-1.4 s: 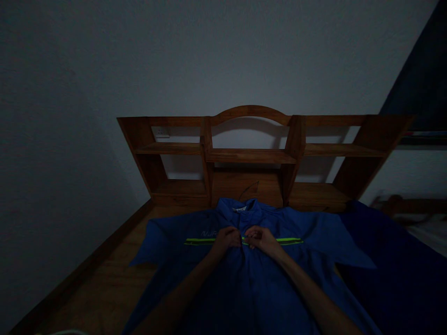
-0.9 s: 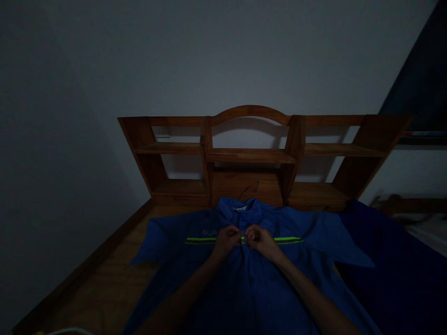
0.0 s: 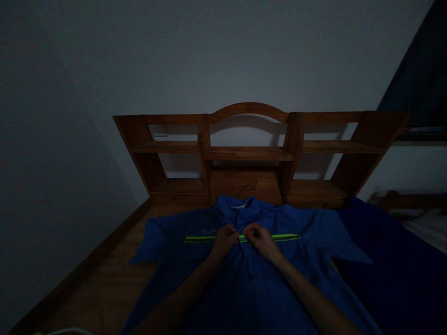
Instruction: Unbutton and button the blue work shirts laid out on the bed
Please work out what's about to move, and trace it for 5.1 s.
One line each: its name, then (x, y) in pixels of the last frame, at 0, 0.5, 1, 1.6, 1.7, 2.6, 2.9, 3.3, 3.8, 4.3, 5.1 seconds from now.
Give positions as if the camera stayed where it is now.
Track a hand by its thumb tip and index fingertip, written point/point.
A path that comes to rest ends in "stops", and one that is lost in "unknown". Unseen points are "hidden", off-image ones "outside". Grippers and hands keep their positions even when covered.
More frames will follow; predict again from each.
left hand: (239, 234)/(236, 236) (240, 235)/(238, 232) (241, 234)/(240, 229) (242, 232)/(242, 227) (242, 232)/(242, 226) (244, 237)/(241, 228) (244, 239)/(242, 229) (242, 236)/(242, 230) (240, 236)/(239, 229) (239, 232)/(239, 233) (198, 216)/(196, 214)
right hand: (247, 232)/(245, 234) (246, 235)/(245, 232) (246, 235)/(246, 232) (247, 230)/(246, 233) (247, 230)/(246, 233) (245, 236)/(247, 232) (246, 238)/(247, 233) (246, 237)/(247, 232) (246, 236)/(246, 233) (246, 236)/(246, 232) (305, 214)/(301, 211)

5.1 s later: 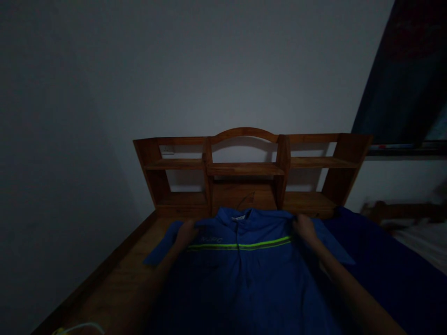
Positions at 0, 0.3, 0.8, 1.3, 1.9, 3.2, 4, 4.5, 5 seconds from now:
blue work shirt with neon green stripe: (244, 277) (252, 258) (258, 265) (261, 264) (259, 265) (259, 271) stops
left hand: (201, 226)/(199, 224) (200, 206)/(200, 201) (218, 223)/(213, 216) (241, 217)/(247, 206) (253, 242)/(251, 240) (252, 251)/(250, 245) (252, 252)/(250, 245) (255, 246)/(252, 243) (254, 242)/(251, 239)
right hand: (297, 223)/(295, 220) (308, 196)/(306, 190) (291, 221)/(291, 214) (265, 250)/(257, 245) (263, 251)/(257, 231) (266, 252)/(260, 250) (265, 252)/(257, 247) (265, 240)/(259, 233) (261, 243)/(255, 238)

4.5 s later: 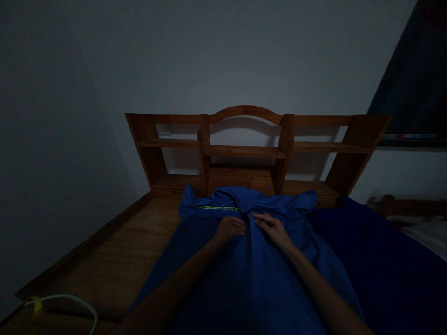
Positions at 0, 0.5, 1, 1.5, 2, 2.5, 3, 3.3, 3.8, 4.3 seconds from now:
right hand: (258, 222)/(252, 216) (253, 225)/(247, 221) (254, 225)/(252, 225) (251, 231)/(252, 229) (252, 231)/(251, 229) (252, 231)/(251, 227) (251, 230)/(253, 226) (253, 227)/(253, 226) stops

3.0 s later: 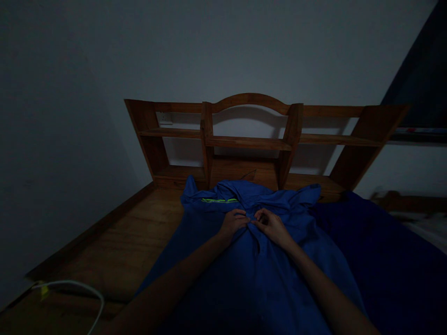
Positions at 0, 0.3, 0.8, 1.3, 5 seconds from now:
left hand: (251, 220)/(246, 214) (251, 220)/(246, 213) (250, 217)/(245, 211) (251, 219)/(245, 211) (243, 211)/(243, 213)

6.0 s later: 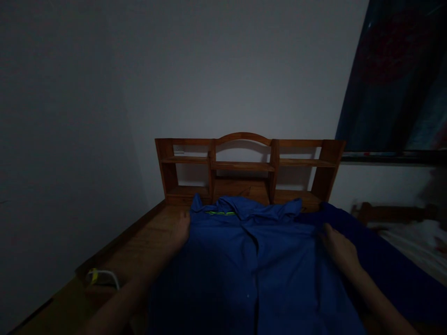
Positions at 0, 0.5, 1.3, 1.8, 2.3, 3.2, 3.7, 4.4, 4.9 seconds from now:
right hand: (322, 234)/(321, 232) (264, 254)/(258, 249) (261, 254)/(254, 251) (261, 258)/(254, 251) (263, 257)/(255, 253) (260, 252)/(253, 245) (257, 256)/(251, 253) (257, 253)/(252, 246) (256, 254)/(251, 252)

